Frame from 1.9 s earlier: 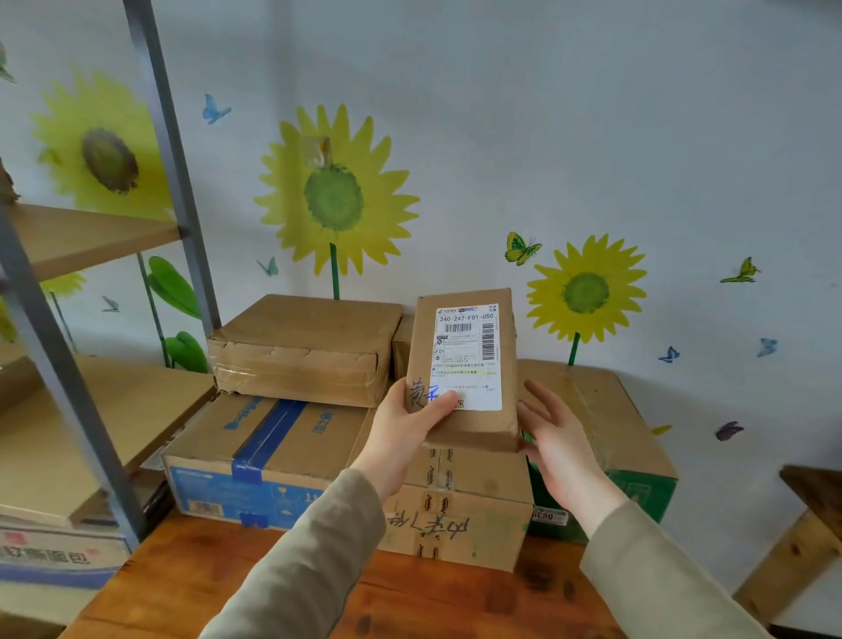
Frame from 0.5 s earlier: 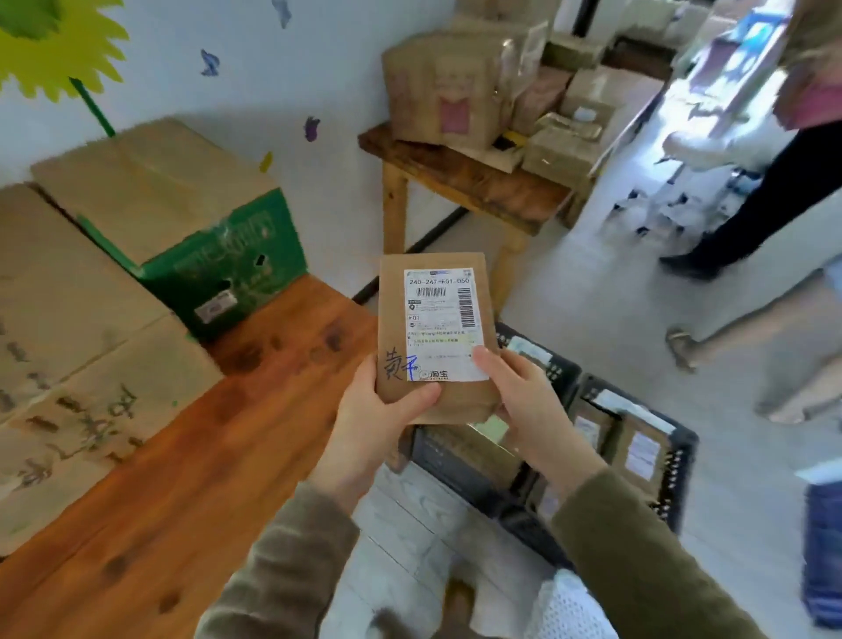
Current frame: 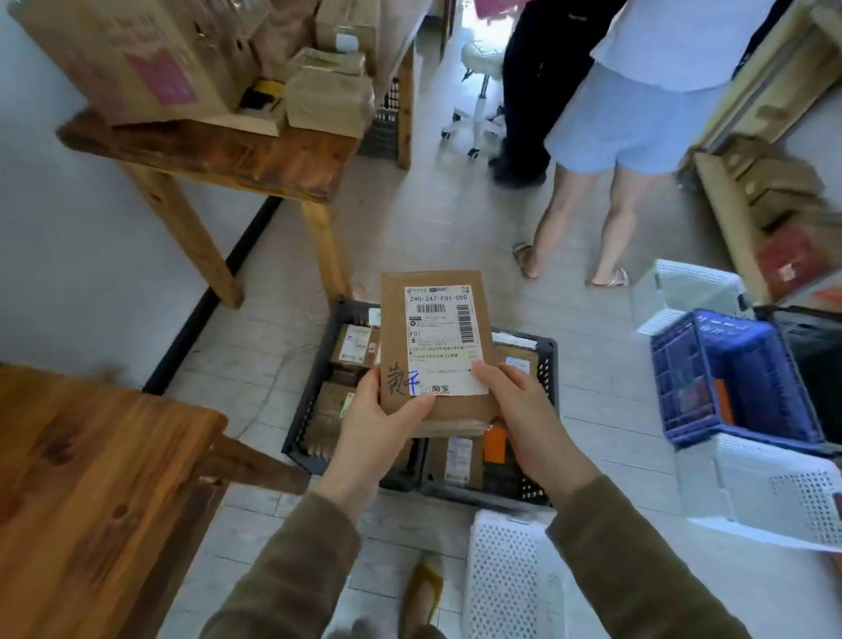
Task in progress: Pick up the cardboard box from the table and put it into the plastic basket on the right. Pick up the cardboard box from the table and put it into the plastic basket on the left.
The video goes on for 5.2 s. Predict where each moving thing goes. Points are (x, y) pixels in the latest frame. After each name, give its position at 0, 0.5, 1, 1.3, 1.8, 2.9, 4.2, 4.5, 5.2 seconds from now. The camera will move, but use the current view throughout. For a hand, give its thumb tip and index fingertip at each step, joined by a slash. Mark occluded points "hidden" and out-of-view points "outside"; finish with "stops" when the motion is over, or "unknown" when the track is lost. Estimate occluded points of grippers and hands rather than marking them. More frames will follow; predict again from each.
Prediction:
cardboard box with white label and blue handwriting: (437, 350) (500, 346) (497, 382) (486, 382) (475, 363) (474, 363) (472, 420) hidden hidden
left hand: (431, 388)/(407, 357) (498, 363)/(478, 348) (496, 379)/(488, 374) (487, 383)/(477, 380) (474, 372)/(460, 379) (473, 373)/(465, 382) (200, 357)/(205, 380) outside unknown
right hand: (472, 361)/(460, 362) (529, 354)/(518, 355) (519, 381)/(512, 385) (506, 381)/(501, 384) (492, 370)/(487, 374) (495, 373)/(494, 375) (315, 290)/(317, 293) outside unknown

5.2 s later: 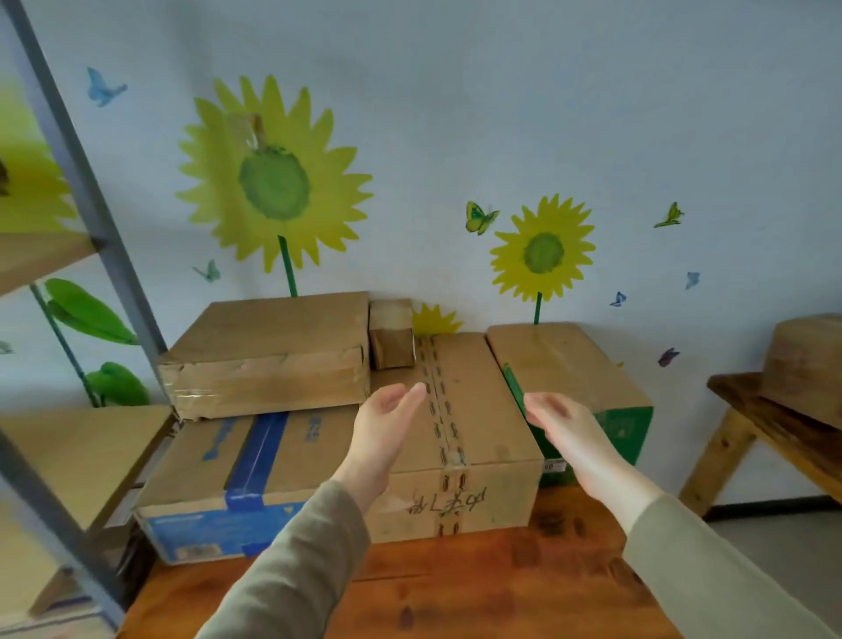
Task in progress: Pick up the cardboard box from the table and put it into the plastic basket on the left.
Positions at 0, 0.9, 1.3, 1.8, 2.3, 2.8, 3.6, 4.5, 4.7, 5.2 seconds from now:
small cardboard box with yellow-cornered white label: (392, 332) (392, 324) (390, 326) (400, 329) (416, 347) (405, 341) (419, 311) (481, 349) (527, 379) (662, 460)
left hand: (420, 381)/(405, 378) (401, 320)/(373, 328) (397, 324)/(367, 334) (393, 327)/(377, 333) (415, 331)/(398, 349) (404, 329)/(392, 347) (418, 305)/(396, 309) (467, 363)/(456, 349) (516, 394)/(501, 377) (656, 472)/(630, 448)
right hand: (521, 391)/(525, 387) (423, 309)/(431, 315) (406, 314)/(415, 324) (422, 324)/(420, 322) (439, 338)/(433, 334) (425, 326)/(444, 326) (432, 307)/(441, 306) (507, 356)/(510, 333) (561, 386)/(560, 362) (707, 479)/(711, 456)

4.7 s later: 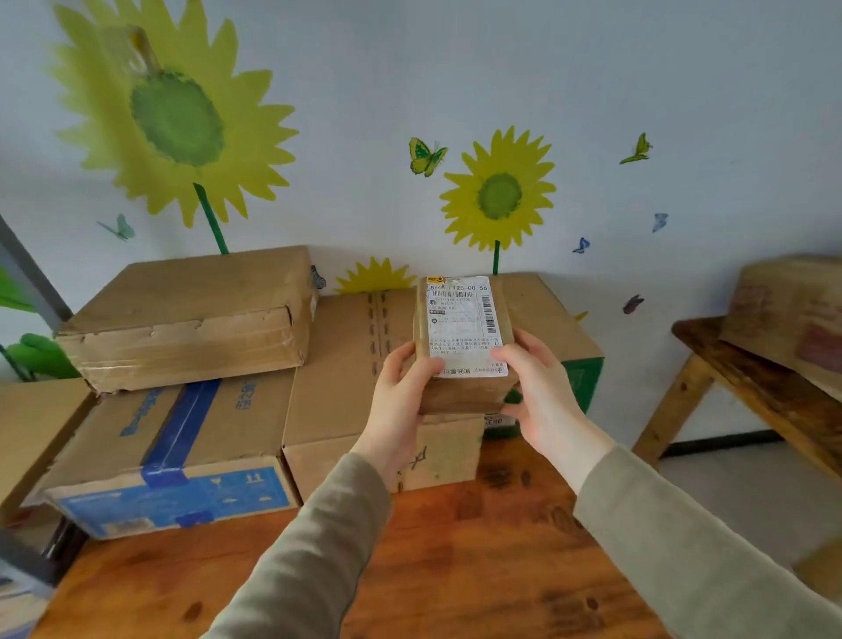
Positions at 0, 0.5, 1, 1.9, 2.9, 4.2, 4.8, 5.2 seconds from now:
small cardboard box with yellow-cornered white label: (463, 340) (608, 425) (759, 517) outside outside outside outside outside
left hand: (440, 359)/(429, 340) (586, 440)/(567, 413) (717, 513)/(715, 490) outside outside outside outside outside
right hand: (491, 348)/(494, 321) (640, 447)/(648, 421) (793, 553)/(826, 536) outside outside outside outside outside

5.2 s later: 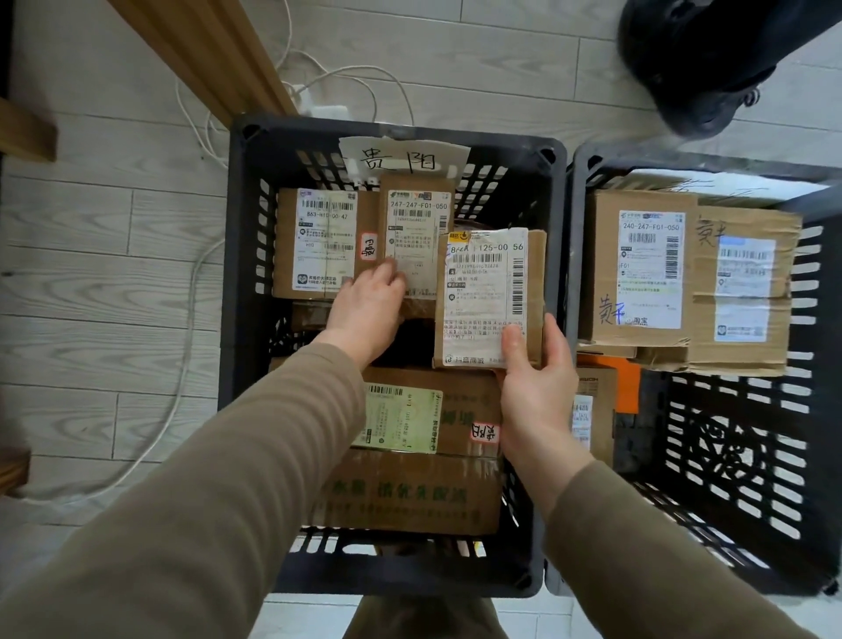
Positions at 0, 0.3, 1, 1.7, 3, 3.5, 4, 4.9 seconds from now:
small cardboard box with yellow-cornered white label: (489, 299) (489, 299) (488, 301) (483, 295) (489, 287) (499, 278) (495, 248) (496, 247)
left hand: (395, 309)/(401, 268) (401, 288)/(371, 281) (389, 291)/(373, 295) (397, 289)/(378, 291) (460, 279)/(463, 271) (478, 232)/(457, 189) (475, 206)/(465, 175) (482, 220)/(466, 210)
right hand: (510, 324)/(541, 310) (508, 326)/(538, 310) (506, 332)/(520, 313) (503, 320)/(531, 306) (496, 317)/(483, 329) (508, 298)/(492, 308) (503, 270)/(487, 281) (506, 257)/(488, 271)

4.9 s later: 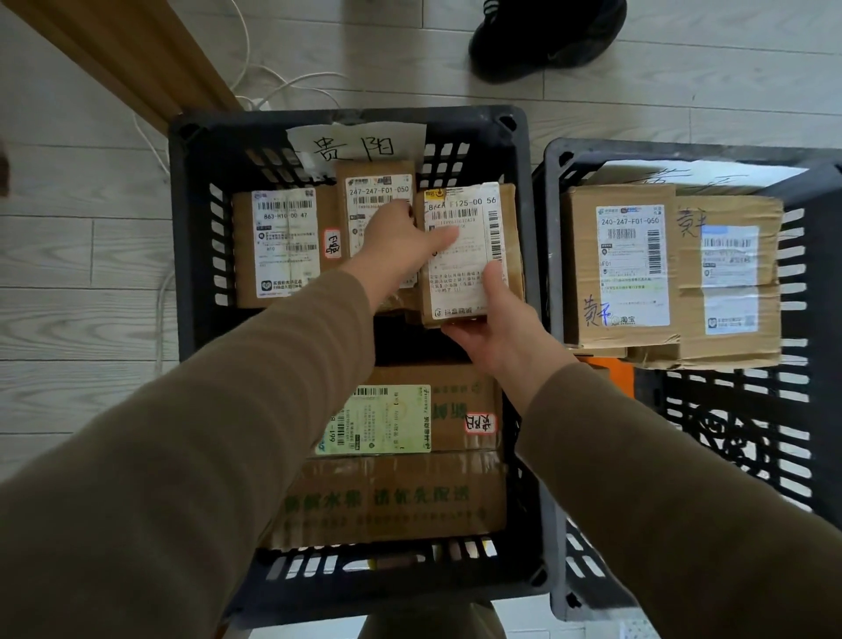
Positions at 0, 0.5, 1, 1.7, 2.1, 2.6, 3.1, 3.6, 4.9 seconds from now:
left hand: (453, 227)/(436, 217) (465, 212)/(449, 183) (461, 203)/(447, 209) (452, 221)/(441, 205) (439, 233)/(433, 204) (432, 245)/(438, 203) (406, 338)/(395, 316) (437, 590)/(434, 578) (424, 609)/(432, 590)
right hand: (482, 264)/(465, 279) (479, 274)/(463, 294) (477, 271)/(464, 294) (473, 270)/(455, 295) (469, 271)/(448, 287) (472, 280)/(456, 289) (480, 358)/(472, 358) (451, 559)/(446, 564) (452, 591)/(446, 602)

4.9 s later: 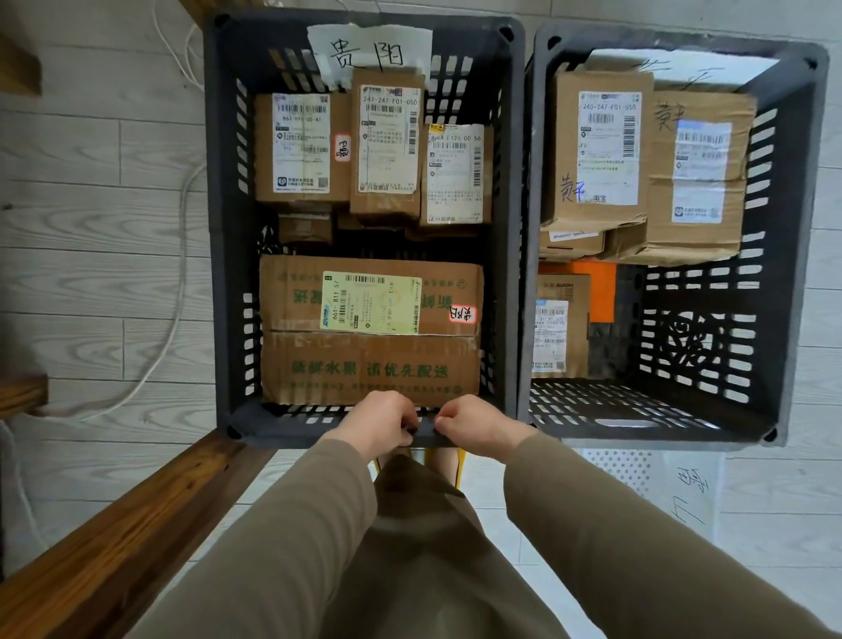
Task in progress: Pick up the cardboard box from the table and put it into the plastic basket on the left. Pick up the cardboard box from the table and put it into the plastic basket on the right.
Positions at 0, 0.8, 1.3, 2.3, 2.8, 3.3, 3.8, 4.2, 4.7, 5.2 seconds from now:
left hand: (410, 430)/(417, 422) (414, 263)/(405, 173) (415, 266)/(413, 167) (421, 236)/(401, 176) (357, 166)/(325, 165) unknown
right hand: (434, 417)/(429, 430) (455, 202)/(453, 208) (457, 195)/(453, 203) (453, 197)/(446, 203) (462, 132)/(470, 158) unknown

